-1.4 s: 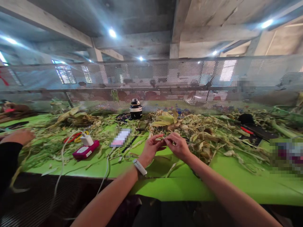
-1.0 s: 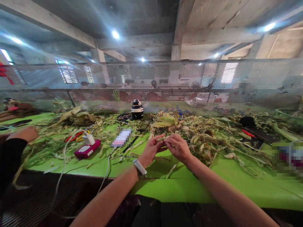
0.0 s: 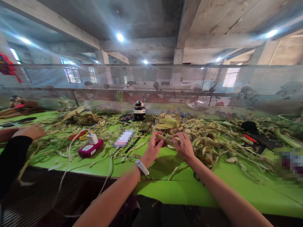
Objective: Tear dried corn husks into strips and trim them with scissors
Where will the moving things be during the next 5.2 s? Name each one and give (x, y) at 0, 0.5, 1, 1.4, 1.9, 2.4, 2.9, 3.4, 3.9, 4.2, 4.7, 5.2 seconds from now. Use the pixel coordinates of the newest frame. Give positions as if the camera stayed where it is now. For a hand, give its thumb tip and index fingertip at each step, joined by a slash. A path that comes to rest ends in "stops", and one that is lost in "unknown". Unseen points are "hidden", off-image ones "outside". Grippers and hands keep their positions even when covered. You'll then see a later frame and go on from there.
small dried corn husk strip: (167, 139) (166, 141) (168, 146) stops
left hand: (166, 140)/(162, 134) (168, 141)/(164, 135) (168, 142)/(165, 143) (167, 143)/(166, 145) (168, 143)/(166, 144) (166, 144)/(166, 147) (169, 146)/(167, 149) (171, 147)/(169, 150) (169, 143)/(166, 146) (168, 143)/(165, 146) (168, 147)/(164, 147) (170, 146)/(167, 149)
right hand: (172, 138)/(171, 140) (168, 143)/(167, 145) (169, 142)/(167, 145) (169, 143)/(168, 146) (169, 143)/(168, 144) (167, 146)/(167, 146) (168, 148)/(168, 142) (169, 148)/(171, 143) (169, 145)/(172, 141) (168, 144)/(170, 141) (168, 145)/(167, 144) (168, 144)/(171, 147)

